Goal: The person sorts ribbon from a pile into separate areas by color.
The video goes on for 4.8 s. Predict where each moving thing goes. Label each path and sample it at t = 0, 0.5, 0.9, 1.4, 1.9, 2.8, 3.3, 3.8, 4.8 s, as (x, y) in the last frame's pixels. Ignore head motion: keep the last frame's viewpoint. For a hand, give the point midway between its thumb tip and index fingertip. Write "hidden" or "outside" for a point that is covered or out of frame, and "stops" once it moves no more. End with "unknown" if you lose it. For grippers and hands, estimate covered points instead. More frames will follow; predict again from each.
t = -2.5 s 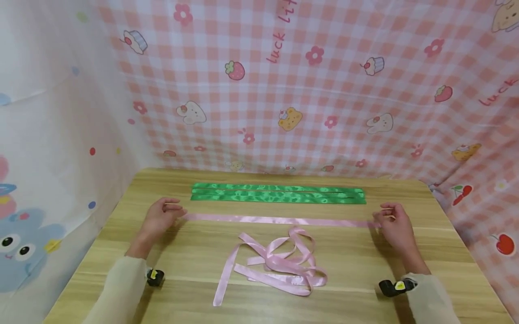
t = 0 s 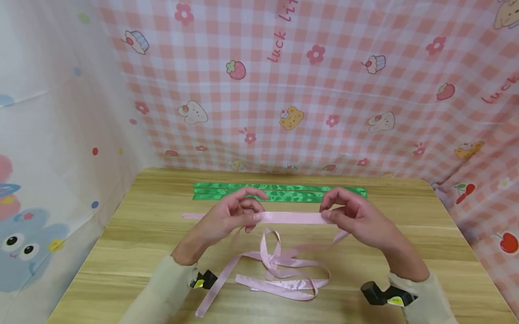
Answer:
pink satin ribbon: (292, 218) (287, 216) (283, 217) (283, 220) (284, 219) (284, 219) (284, 223) stops
left hand: (263, 206) (228, 202) (210, 204) (192, 206) (179, 205) (176, 203) (184, 207) stops
right hand: (320, 210) (347, 211) (350, 215) (371, 218) (390, 217) (390, 219) (380, 220) stops

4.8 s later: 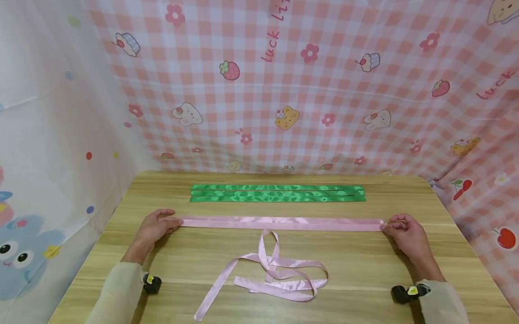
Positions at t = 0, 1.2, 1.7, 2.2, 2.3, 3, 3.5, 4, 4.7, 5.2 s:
pink satin ribbon: (268, 232) (268, 232) (269, 232) (271, 225) (273, 224) (276, 235) (297, 240) (291, 238) (287, 225) (285, 228)
left hand: (182, 214) (253, 224) (261, 232) (262, 227) (264, 227) (256, 224) (258, 232) (275, 235) (208, 221) (187, 221)
right hand: (379, 220) (284, 231) (276, 235) (280, 226) (283, 224) (296, 223) (310, 219) (315, 223) (373, 213) (383, 217)

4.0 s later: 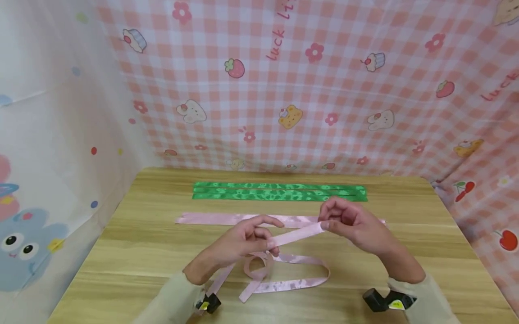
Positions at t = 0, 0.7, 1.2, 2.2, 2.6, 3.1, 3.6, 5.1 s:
pink satin ribbon: (294, 236) (289, 222) (287, 225) (286, 211) (285, 230) (282, 231) (282, 229) (286, 234)
left hand: (277, 233) (210, 218) (190, 217) (171, 200) (177, 215) (177, 218) (175, 216) (242, 241)
right hand: (318, 221) (376, 213) (385, 217) (401, 212) (389, 226) (383, 228) (382, 226) (311, 232)

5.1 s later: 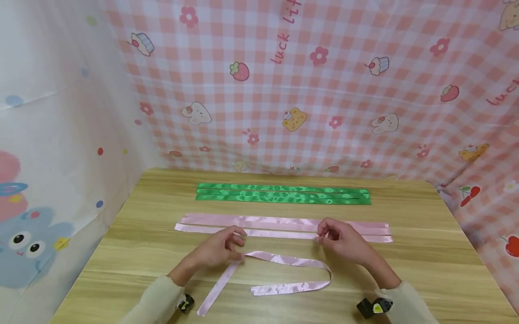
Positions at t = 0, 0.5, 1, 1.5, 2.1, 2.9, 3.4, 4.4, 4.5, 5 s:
pink satin ribbon: (287, 260) (272, 253) (272, 245) (277, 241) (289, 237) (283, 238) (285, 238) (284, 248) stops
left hand: (245, 243) (256, 246) (263, 240) (247, 234) (230, 228) (198, 219) (186, 219) (177, 230) (177, 230) (176, 225)
right hand: (315, 235) (272, 247) (269, 244) (289, 233) (317, 227) (360, 235) (384, 237) (389, 246) (388, 244) (387, 239)

